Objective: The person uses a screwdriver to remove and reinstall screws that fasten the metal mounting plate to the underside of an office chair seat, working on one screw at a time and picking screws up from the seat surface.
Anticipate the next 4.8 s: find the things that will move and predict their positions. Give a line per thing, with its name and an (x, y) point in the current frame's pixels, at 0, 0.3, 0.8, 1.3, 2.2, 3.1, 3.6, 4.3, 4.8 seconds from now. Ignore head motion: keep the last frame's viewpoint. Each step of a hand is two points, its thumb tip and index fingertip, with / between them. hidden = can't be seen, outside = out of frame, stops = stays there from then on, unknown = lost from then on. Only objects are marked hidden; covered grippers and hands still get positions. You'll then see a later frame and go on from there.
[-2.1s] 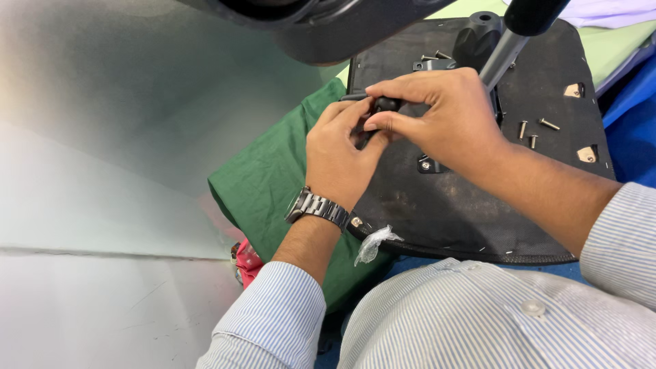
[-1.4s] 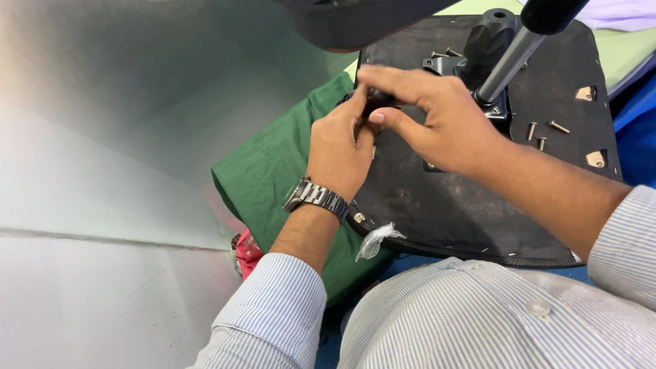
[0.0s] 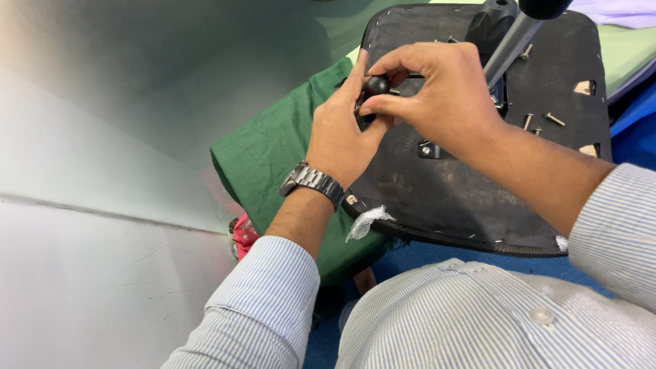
black-handled screwdriver: (376, 87) (373, 85) (369, 78) (368, 89) (384, 136) (494, 238) (494, 217) (470, 212) (462, 211)
left hand: (387, 118)/(359, 52) (371, 106)/(346, 42) (368, 103)/(338, 44) (369, 102)/(349, 45) (384, 133)/(358, 84) (440, 270)/(417, 230) (439, 257)/(415, 228) (439, 251)/(386, 204) (443, 253)/(391, 200)
right hand: (368, 104)/(374, 74) (371, 98)/(358, 60) (380, 92)/(369, 54) (374, 100)/(353, 63) (370, 124)/(360, 84) (480, 200)/(467, 196) (464, 214)/(465, 191) (441, 213)/(430, 196) (438, 222)/(422, 212)

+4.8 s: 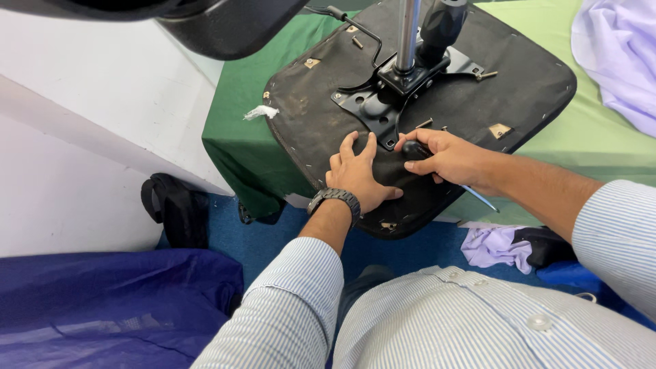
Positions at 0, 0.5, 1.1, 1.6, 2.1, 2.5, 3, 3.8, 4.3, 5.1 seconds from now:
black-handled screwdriver: (433, 164) (422, 160) (472, 122) (453, 129) (443, 159) (436, 170) (455, 145) (437, 127) (438, 133) (432, 144)
metal screw: (446, 129) (446, 129) (444, 139) (438, 142) (423, 183) (422, 192) (424, 194) (427, 195) (430, 199) (449, 205)
left hand: (399, 199)/(373, 136) (401, 198)/(374, 135) (402, 177)/(371, 138) (391, 178)/(368, 148) (421, 193)/(416, 173) (423, 188)/(418, 179) (420, 190)/(418, 174) (425, 194)/(421, 182) (422, 193)/(420, 180) (424, 186)/(421, 178)
right hand: (406, 168)/(396, 155) (408, 175)/(395, 160) (449, 139)/(458, 123) (444, 146)/(449, 136) (431, 176)/(427, 169) (427, 184)/(423, 174) (431, 160)/(430, 152) (445, 91)/(424, 89) (452, 112)/(426, 115) (428, 138)/(410, 119)

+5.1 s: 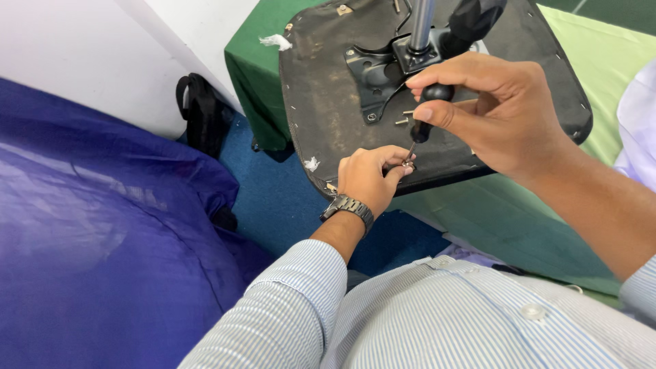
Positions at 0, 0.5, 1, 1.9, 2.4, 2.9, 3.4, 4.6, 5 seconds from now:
black-handled screwdriver: (426, 116) (427, 113) (432, 117) (428, 122) (439, 116) (443, 121) (442, 126) (461, 116) (452, 126)
left hand: (410, 167)/(411, 158) (424, 166)/(415, 163) (419, 171)/(414, 162) (413, 172)/(412, 165) (411, 172)/(417, 164) (415, 173)/(417, 165) (413, 167)/(419, 161) (449, 146)/(459, 108) (447, 158)/(449, 112)
right hand: (425, 108)/(415, 83) (429, 103)/(421, 75) (428, 111)/(425, 78) (427, 123)/(420, 90) (461, 111)/(448, 78) (449, 122)/(448, 89) (455, 128)/(449, 95) (460, 123)/(473, 91) (444, 140)/(454, 101)

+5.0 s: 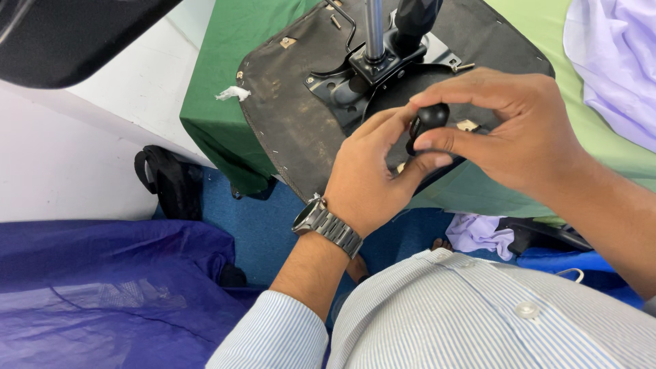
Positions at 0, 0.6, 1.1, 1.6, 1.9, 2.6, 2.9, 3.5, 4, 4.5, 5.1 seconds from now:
black-handled screwdriver: (425, 125) (425, 131) (423, 132) (419, 130) (414, 127) (434, 127) (433, 118) (424, 116) (427, 104) (418, 116) (416, 123)
left hand: (432, 156)/(418, 112) (443, 162)/(421, 118) (434, 161)/(416, 129) (422, 147)/(410, 115) (429, 142)/(410, 121) (439, 154)/(431, 107) (435, 148)/(426, 95) (443, 145)/(428, 89) (423, 133)/(426, 105) (414, 139)/(415, 113) (425, 141)/(416, 104)
right hand: (423, 141)/(419, 102) (421, 150)/(423, 108) (430, 148)/(414, 112) (435, 143)/(411, 110) (411, 152)/(406, 112) (430, 146)/(431, 101) (436, 128)/(424, 92) (423, 130)/(419, 91) (432, 121)/(423, 84) (426, 125)/(406, 91) (431, 137)/(407, 101)

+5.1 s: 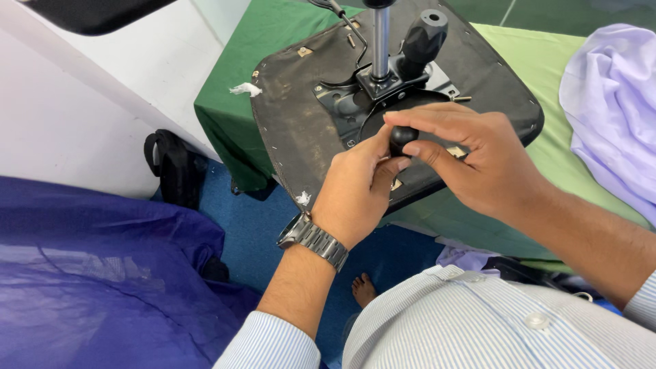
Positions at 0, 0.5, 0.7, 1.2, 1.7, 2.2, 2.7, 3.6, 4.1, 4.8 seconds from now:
black-handled screwdriver: (402, 140) (405, 147) (404, 150) (401, 138) (400, 145) (402, 139) (407, 139) (414, 137) (409, 141) (415, 146)
left hand: (409, 159)/(405, 124) (409, 170)/(405, 127) (421, 182)/(409, 130) (412, 168)/(382, 107) (401, 165)/(384, 110) (406, 161)/(391, 104) (406, 160)/(404, 115) (427, 166)/(417, 104) (422, 171)/(408, 100) (422, 173)/(419, 122)
right hand: (413, 155)/(395, 118) (414, 161)/(397, 124) (403, 167)/(398, 130) (409, 148)/(396, 114) (410, 159)/(393, 120) (415, 153)/(397, 113) (410, 155)/(402, 116) (413, 148)/(428, 116) (410, 153)/(422, 119) (406, 163)/(428, 126)

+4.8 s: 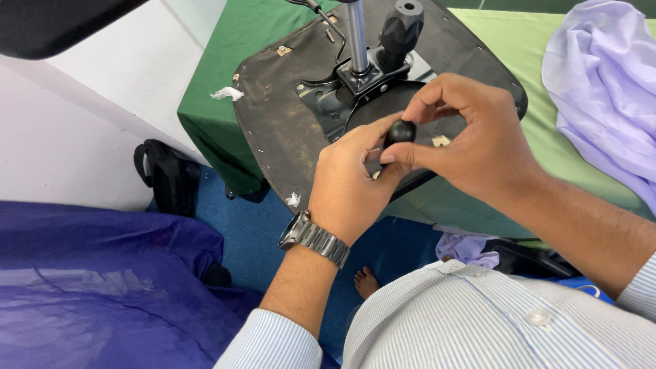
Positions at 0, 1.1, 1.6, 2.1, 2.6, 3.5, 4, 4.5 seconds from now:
black-handled screwdriver: (398, 136) (402, 145) (393, 153) (398, 135) (396, 136) (383, 137) (375, 142) (388, 143)
left hand: (409, 163)/(400, 112) (409, 162)/(400, 127) (405, 168)/(393, 149) (411, 160)/(403, 115) (407, 167)/(394, 103) (386, 159)/(380, 104) (378, 167)/(365, 103) (388, 160)/(384, 119)
right hand: (390, 155)/(409, 115) (390, 169)/(401, 125) (387, 177)/(390, 133) (394, 149)/(399, 115) (396, 151)/(408, 113) (391, 156)/(384, 115) (386, 162)/(380, 113) (385, 165)/(389, 125)

